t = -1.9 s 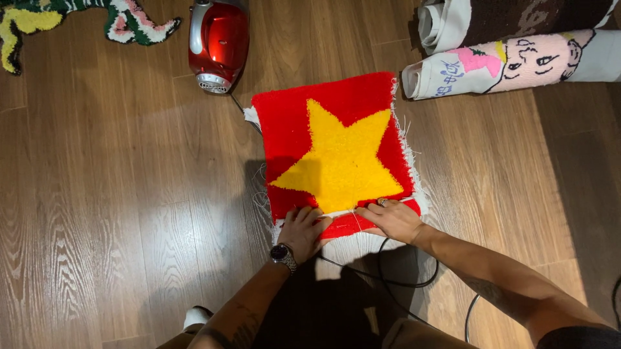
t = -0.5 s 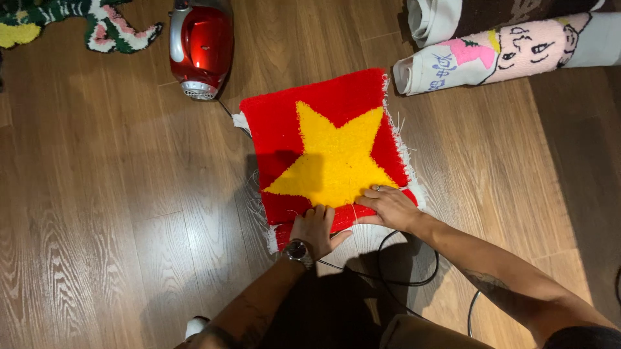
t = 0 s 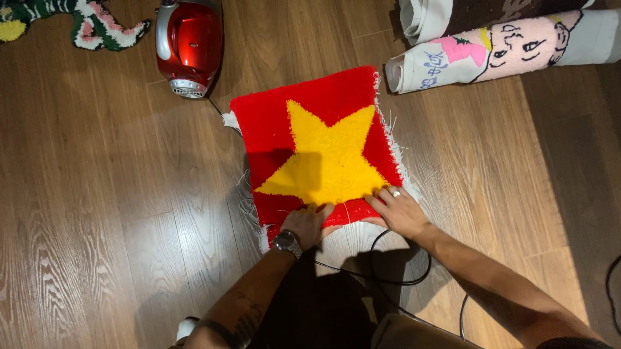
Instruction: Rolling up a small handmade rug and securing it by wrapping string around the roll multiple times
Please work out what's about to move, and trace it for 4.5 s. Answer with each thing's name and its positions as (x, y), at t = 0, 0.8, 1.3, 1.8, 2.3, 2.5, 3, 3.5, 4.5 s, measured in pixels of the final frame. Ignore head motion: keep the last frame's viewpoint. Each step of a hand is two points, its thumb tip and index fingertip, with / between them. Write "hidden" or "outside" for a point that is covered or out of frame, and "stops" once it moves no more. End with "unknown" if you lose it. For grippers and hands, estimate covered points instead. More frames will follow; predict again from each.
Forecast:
red tufted rug with yellow star: (315, 158) (338, 156) (336, 152) (334, 149) (349, 159) (352, 162) (339, 169) (333, 168) (337, 158)
left hand: (334, 224)/(330, 206) (341, 210)/(316, 200) (339, 195)/(317, 188) (331, 192)/(324, 179) (341, 218)/(337, 193) (349, 216)/(342, 199) (318, 224)/(323, 196) (311, 205)/(321, 179) (303, 194)/(310, 152)
right hand: (364, 218)/(366, 197) (375, 205)/(389, 190) (373, 199)/(389, 181) (366, 197)/(369, 174) (378, 212)/(383, 178) (381, 208)/(377, 182) (366, 222)/(362, 187) (362, 204)/(347, 178) (353, 187)/(335, 145)

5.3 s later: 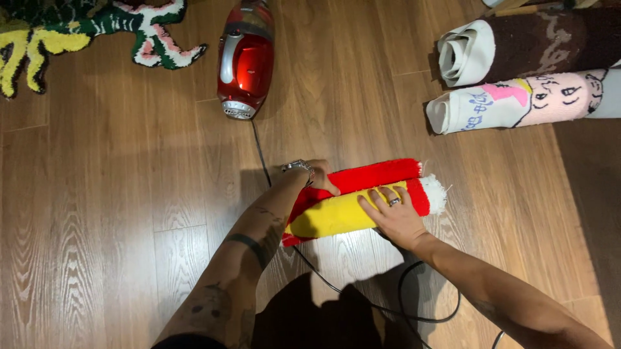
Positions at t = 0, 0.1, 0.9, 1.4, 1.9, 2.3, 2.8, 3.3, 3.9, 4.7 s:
red tufted rug with yellow star: (359, 204) (359, 205) (372, 217) (395, 198) (393, 188) (397, 189) (384, 192) (377, 195) (373, 206) (377, 215)
left hand: (338, 198)/(327, 189) (339, 201)/(331, 189) (319, 206)/(314, 185) (328, 184)/(321, 179) (326, 176)/(322, 178) (302, 186)/(306, 187) (375, 221)/(384, 180) (367, 212)/(380, 183) (366, 221)/(374, 201) (359, 235)/(379, 211)
right hand: (373, 213)/(359, 197) (374, 211)/(359, 199) (398, 241)/(379, 205) (417, 224)/(403, 187) (417, 219)/(404, 177) (415, 221)/(404, 183) (405, 222)/(397, 183) (474, 211)/(434, 223) (434, 198)/(434, 192) (408, 189)/(397, 183)

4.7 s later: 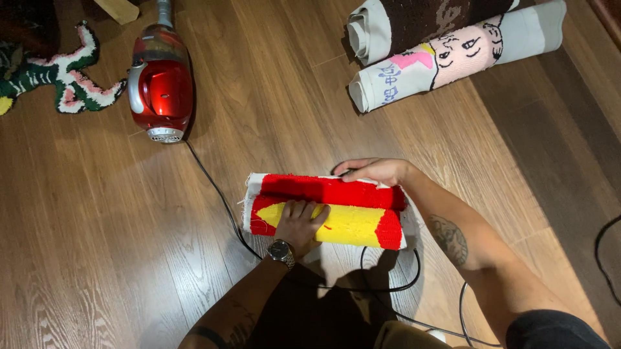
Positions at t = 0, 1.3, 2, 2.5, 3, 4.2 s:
red tufted rug with yellow star: (326, 211) (337, 192) (343, 203) (347, 205) (340, 206) (343, 197)
left hand: (317, 234)/(328, 206) (326, 224)/(313, 178) (346, 218)/(340, 209) (352, 224)/(331, 201) (295, 203)/(293, 207) (280, 195)/(275, 195)
right hand: (345, 180)/(336, 175) (352, 214)/(341, 182) (367, 221)/(347, 186) (363, 225)/(350, 188) (363, 220)/(352, 186) (364, 211)/(359, 176)

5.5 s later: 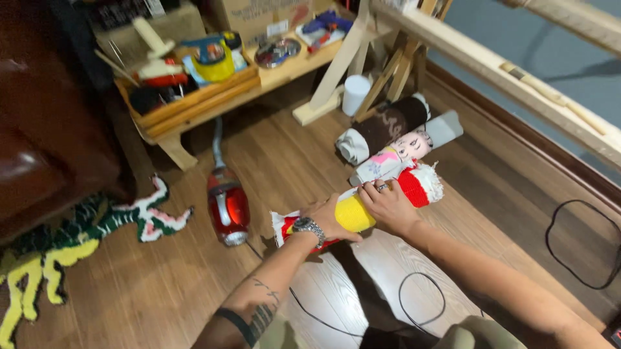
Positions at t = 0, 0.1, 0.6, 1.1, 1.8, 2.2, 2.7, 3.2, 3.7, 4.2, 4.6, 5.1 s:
red tufted rug with yellow star: (356, 209) (346, 207) (294, 169) (264, 80) outside outside outside outside outside outside outside outside
left hand: (362, 242)/(337, 199) (354, 233)/(330, 197) (306, 193)/(298, 143) (263, 109)/(269, 61) outside outside outside outside outside outside outside outside
right hand: (373, 206)/(363, 188) (366, 202)/(356, 183) (309, 161)/(301, 145) (298, 99)/(290, 41) outside outside outside outside outside outside outside outside

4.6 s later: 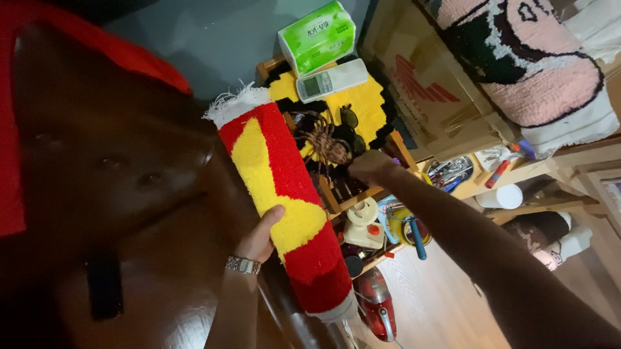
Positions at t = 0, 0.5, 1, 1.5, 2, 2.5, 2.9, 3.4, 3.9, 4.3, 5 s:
red tufted rug with yellow star: (285, 206) (325, 228) outside outside hidden hidden hidden hidden hidden hidden hidden
pale green yarn string: hidden (422, 195) outside hidden hidden hidden hidden hidden hidden hidden hidden
left hand: (282, 210)/(281, 204) (317, 227)/(320, 216) outside outside unknown
right hand: (362, 173)/(361, 178) (441, 187)/(429, 185) outside unknown

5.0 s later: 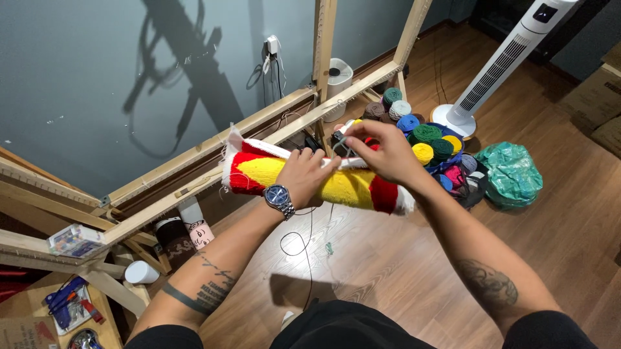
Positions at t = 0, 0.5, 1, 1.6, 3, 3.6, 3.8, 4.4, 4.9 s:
red tufted rug with yellow star: (318, 178) (312, 161) (323, 171) (326, 170) (309, 184) (316, 172) (313, 171) (314, 172) (310, 184)
pale green yarn string: (340, 155) (342, 163) (347, 160) (346, 153) (343, 178) (329, 180) (324, 177) (338, 171) (341, 183)
left hand: (317, 198)/(335, 158) (318, 184)/(329, 124) (332, 184)/(330, 124) (323, 167)/(335, 148) (320, 195)/(310, 158) (312, 196)/(320, 148) (307, 193)/(321, 150) (302, 171)/(349, 159) (304, 188)/(345, 168)
right hand: (346, 143)/(341, 136) (349, 179)/(345, 173) (356, 179)/(358, 174) (352, 179)/(353, 172) (374, 169)/(375, 169) (385, 171)/(380, 165) (409, 156)/(405, 154) (399, 157)/(394, 167) (367, 160)/(368, 166)

